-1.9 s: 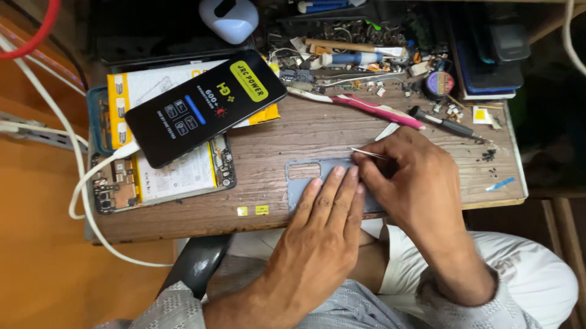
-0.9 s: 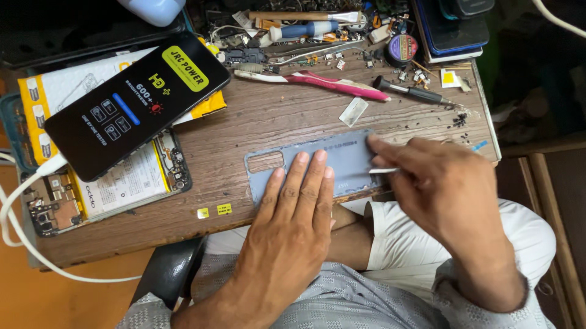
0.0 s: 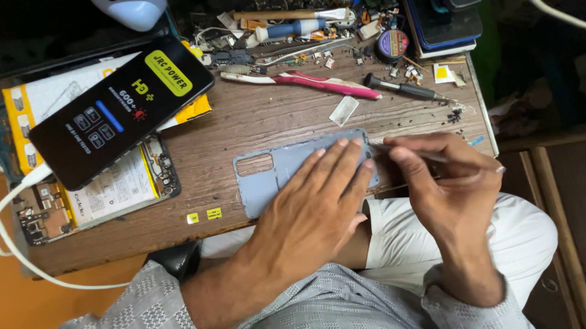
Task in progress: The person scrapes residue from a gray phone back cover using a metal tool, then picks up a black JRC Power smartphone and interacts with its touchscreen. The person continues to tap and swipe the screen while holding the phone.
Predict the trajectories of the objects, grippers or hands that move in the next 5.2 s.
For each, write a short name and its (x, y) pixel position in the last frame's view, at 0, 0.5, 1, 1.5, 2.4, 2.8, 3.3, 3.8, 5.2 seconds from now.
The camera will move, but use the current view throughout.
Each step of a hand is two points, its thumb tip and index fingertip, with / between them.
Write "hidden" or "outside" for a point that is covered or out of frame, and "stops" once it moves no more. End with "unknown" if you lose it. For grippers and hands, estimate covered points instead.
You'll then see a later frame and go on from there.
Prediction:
gray phone back cover: (306, 173) (305, 171) (306, 175) (307, 174) (306, 173) (306, 169) (306, 173) (305, 171) (336, 169)
metal tweezers: (438, 157) (434, 160) (421, 166) (433, 164) (429, 170) (422, 170) (429, 172) (416, 167) (414, 148)
left hand: (363, 221)/(367, 162) (343, 203)/(365, 159) (348, 208)/(367, 164) (348, 203)/(367, 163) (346, 203)/(365, 163) (347, 202)/(365, 161) (345, 202)/(363, 163) (343, 203)/(361, 162) (356, 205)/(338, 129)
right hand: (396, 152)/(401, 144) (392, 149)/(399, 146) (388, 151)/(394, 150) (392, 152)/(403, 151) (389, 152)/(400, 153) (383, 146)/(394, 151) (387, 153)/(398, 153) (386, 147)/(396, 151) (393, 166)/(402, 152)

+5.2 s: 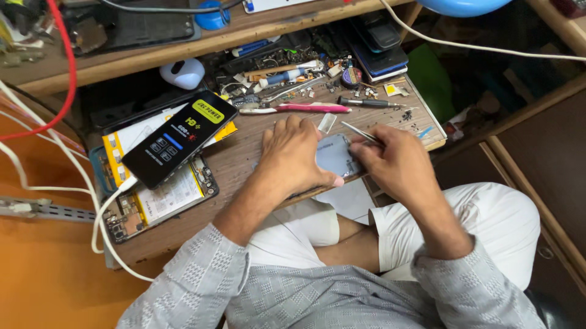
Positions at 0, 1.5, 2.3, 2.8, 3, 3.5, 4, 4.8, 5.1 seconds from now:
gray phone back cover: (318, 164) (297, 161) (297, 165) stops
metal tweezers: (366, 136) (335, 140) (355, 135) (399, 128) (370, 135) (348, 135) (332, 138) (383, 128) (356, 137)
left hand: (337, 186)/(314, 136) (319, 152)/(307, 136) stops
right hand: (355, 151)/(360, 142) (331, 146)/(348, 139) (351, 146)/(354, 142) (385, 133)/(388, 126) (362, 138)/(352, 127) (340, 141)/(341, 135) (332, 144)/(344, 137) (367, 134)/(374, 135) (345, 142)/(349, 140)

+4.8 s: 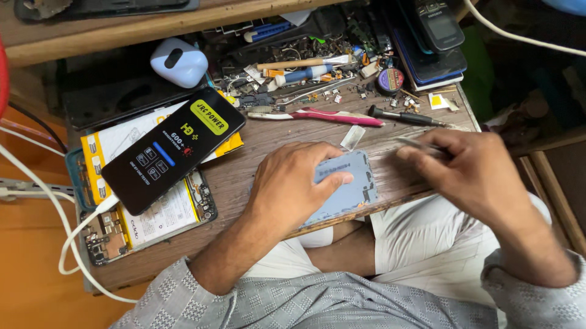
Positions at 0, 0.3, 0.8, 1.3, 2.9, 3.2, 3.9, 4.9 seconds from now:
gray phone back cover: (320, 190) (319, 191) (321, 190) (326, 190) outside outside hidden hidden
metal tweezers: (430, 150) (394, 159) (439, 152) (421, 212) hidden outside hidden (308, 121)
black JRC Power smartphone: (174, 151) (174, 151) (174, 151) (174, 151) (174, 151) (174, 151) (174, 151) (189, 120)
white charging cable: (63, 254) (63, 254) (63, 254) (63, 254) (63, 254) (63, 254) (63, 254) (88, 231)
left hand: (349, 179)/(338, 157) (350, 178)/(338, 156) (348, 178)/(337, 156) (348, 167)/(343, 156) unknown
right hand: (408, 155)/(416, 155) (381, 164)/(384, 159) (401, 159)/(405, 151) (387, 201)/(400, 182) outside outside (346, 153)/(348, 146) (222, 152)/(214, 158)

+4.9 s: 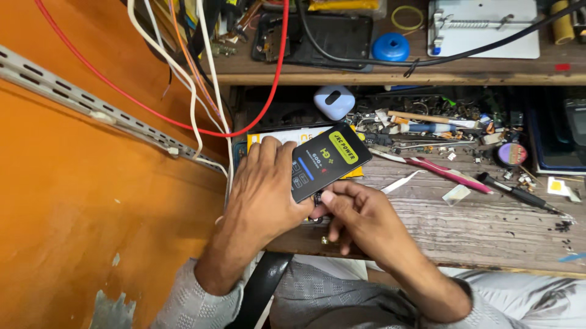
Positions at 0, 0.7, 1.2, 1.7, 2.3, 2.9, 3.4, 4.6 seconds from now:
black JRC Power smartphone: (316, 166) (362, 200) (390, 250) (397, 244) (396, 244) (397, 243) (401, 242) (408, 244)
white charging cable: (220, 219) (222, 245) (298, 237) (323, 241) (322, 243) (321, 244) (323, 246) (326, 248)
left hand: (306, 192)/(290, 141) (358, 265)/(310, 185) (431, 243)/(423, 217) (450, 232)/(434, 212) (446, 230)/(434, 212) (448, 225)/(437, 212) (453, 224)/(442, 211) (468, 229)/(454, 214)
right hand: (329, 197)/(319, 196) (368, 224)/(363, 213) (413, 270)/(410, 253) (461, 252)/(441, 248) (457, 250)/(437, 242) (456, 248)/(437, 239) (460, 247)/(443, 242) (471, 249)/(453, 250)

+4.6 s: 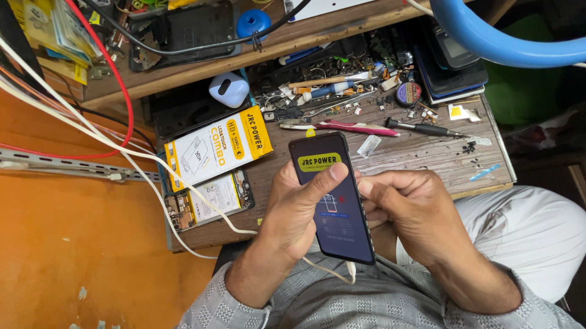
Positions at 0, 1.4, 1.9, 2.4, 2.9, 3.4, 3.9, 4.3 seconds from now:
black JRC Power smartphone: (331, 198) (339, 197) (337, 200) (339, 201) (327, 183) (332, 172) (318, 172) (307, 173)
white charging cable: (234, 229) (233, 230) (231, 232) (233, 233) (231, 229) (228, 235) (226, 235) (221, 236)
left hand: (337, 169)/(336, 159) (346, 168)/(345, 157) (344, 172)/(345, 162) (349, 171)/(348, 160) (330, 161)/(331, 147) (277, 149)/(342, 141) (268, 154)/(330, 139) (267, 154)/(321, 136)
right hand: (367, 185)/(356, 190) (380, 182)/(367, 186) (381, 183)/(366, 188) (382, 184)/(367, 187) (360, 213)/(355, 197) (367, 200)/(358, 184) (358, 195)/(350, 184) (421, 164)/(403, 159)

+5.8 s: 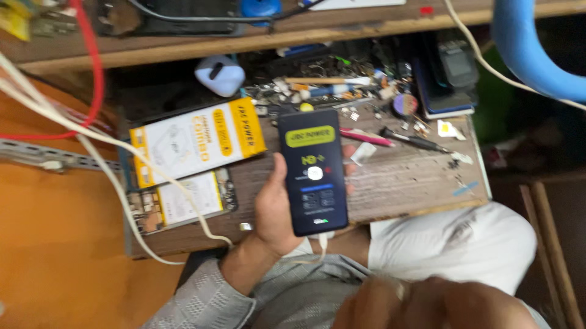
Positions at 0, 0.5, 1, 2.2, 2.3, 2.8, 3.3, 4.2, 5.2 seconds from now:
right hand: outside (373, 252)/(379, 241) outside (381, 255)/(384, 247) (381, 246)/(387, 229) (368, 229)/(379, 209) (371, 231)/(386, 208) (404, 228)/(418, 172) (382, 233)/(398, 200)

